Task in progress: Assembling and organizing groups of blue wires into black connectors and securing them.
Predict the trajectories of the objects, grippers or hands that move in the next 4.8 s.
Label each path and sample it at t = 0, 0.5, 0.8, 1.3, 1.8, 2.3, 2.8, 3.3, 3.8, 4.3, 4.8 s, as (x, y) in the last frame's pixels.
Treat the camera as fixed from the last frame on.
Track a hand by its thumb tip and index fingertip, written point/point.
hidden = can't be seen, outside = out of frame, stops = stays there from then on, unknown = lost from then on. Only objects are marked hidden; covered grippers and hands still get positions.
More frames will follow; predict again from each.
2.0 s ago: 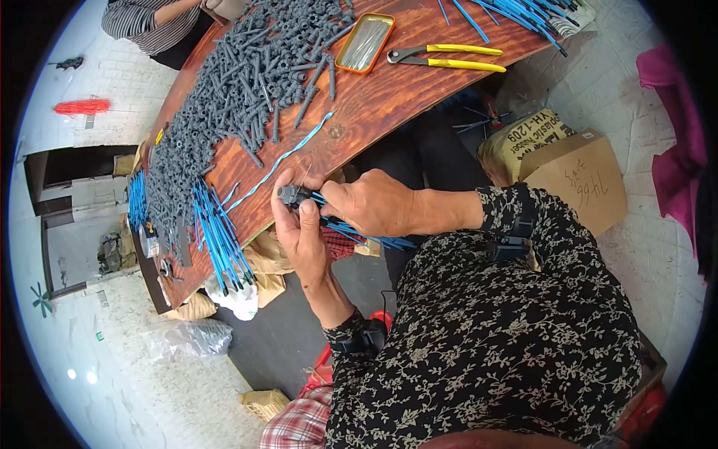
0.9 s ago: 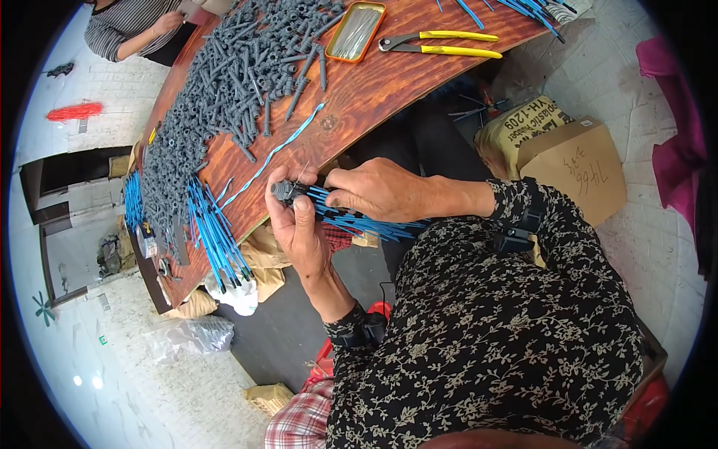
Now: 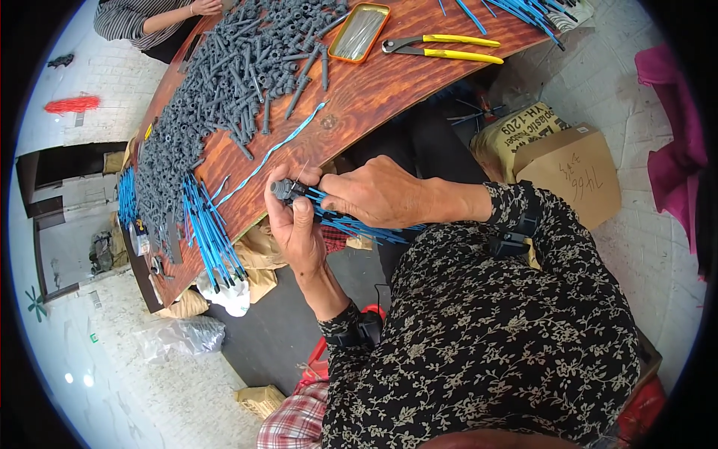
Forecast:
bundle of blue ribs wired to a dark gray connector: (317, 203) (320, 201) (318, 208) (320, 214) (320, 211) (314, 218) (299, 228) (297, 226) (306, 227) (307, 223) (306, 219)
left hand: (301, 201)/(280, 166) (308, 195)/(283, 163) (307, 199)/(282, 169) (308, 208)/(284, 173) (310, 205)/(285, 170) (302, 209)/(271, 175) (285, 234)/(247, 189) (283, 232)/(245, 187) (293, 229)/(257, 181) (289, 226)/(256, 177) unknown
right hand: (329, 209)/(341, 194) (327, 206)/(327, 186) (327, 209)/(336, 194) (327, 209)/(329, 201) (330, 211)/(309, 185) (323, 217)/(322, 202) (323, 227)/(333, 217) (325, 222)/(337, 210) (328, 204)/(332, 195) (328, 191)/(327, 183) (324, 200)/(324, 190)

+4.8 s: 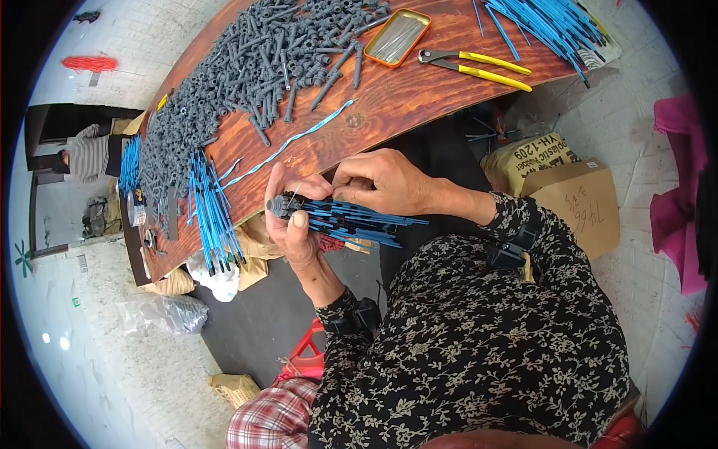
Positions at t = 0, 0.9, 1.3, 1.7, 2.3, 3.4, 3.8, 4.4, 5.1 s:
bundle of blue ribs wired to a dark gray connector: (321, 213) (323, 214) (323, 216) (325, 215) (331, 216) (351, 217) (336, 228) (345, 224) (348, 226)
yellow-handled cutting pliers: (466, 63) (466, 63) (466, 63) (466, 63) (466, 63) (465, 62) (464, 59) (405, 170) (401, 178)
right hand: (342, 198)/(343, 187) (324, 200)/(320, 189) (330, 197)/(330, 195) (337, 179)/(334, 172) (342, 172)/(335, 165) (469, 82)/(472, 64) (482, 78)/(486, 66) (432, 191)/(449, 174) (422, 193)/(449, 197)

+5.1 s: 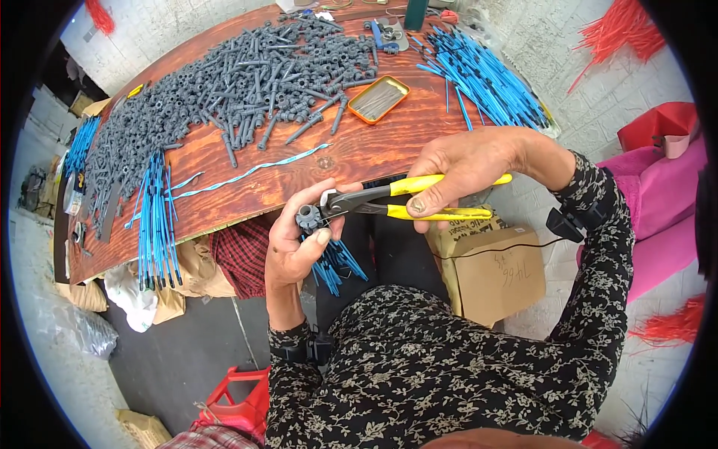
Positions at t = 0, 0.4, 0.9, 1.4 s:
bundle of blue ribs wired to a dark gray connector: (325, 247) (320, 244) (315, 237) (308, 234)
yellow-handled cutting pliers: (398, 200) (389, 212) (365, 216) (384, 206)
left hand: (330, 231)/(329, 178) (323, 230)/(317, 173) (310, 224)/(310, 186) (303, 213)/(303, 181)
right hand: (411, 215)/(423, 228) (399, 234)/(409, 239) (369, 236)/(374, 231) (398, 226)/(398, 223)

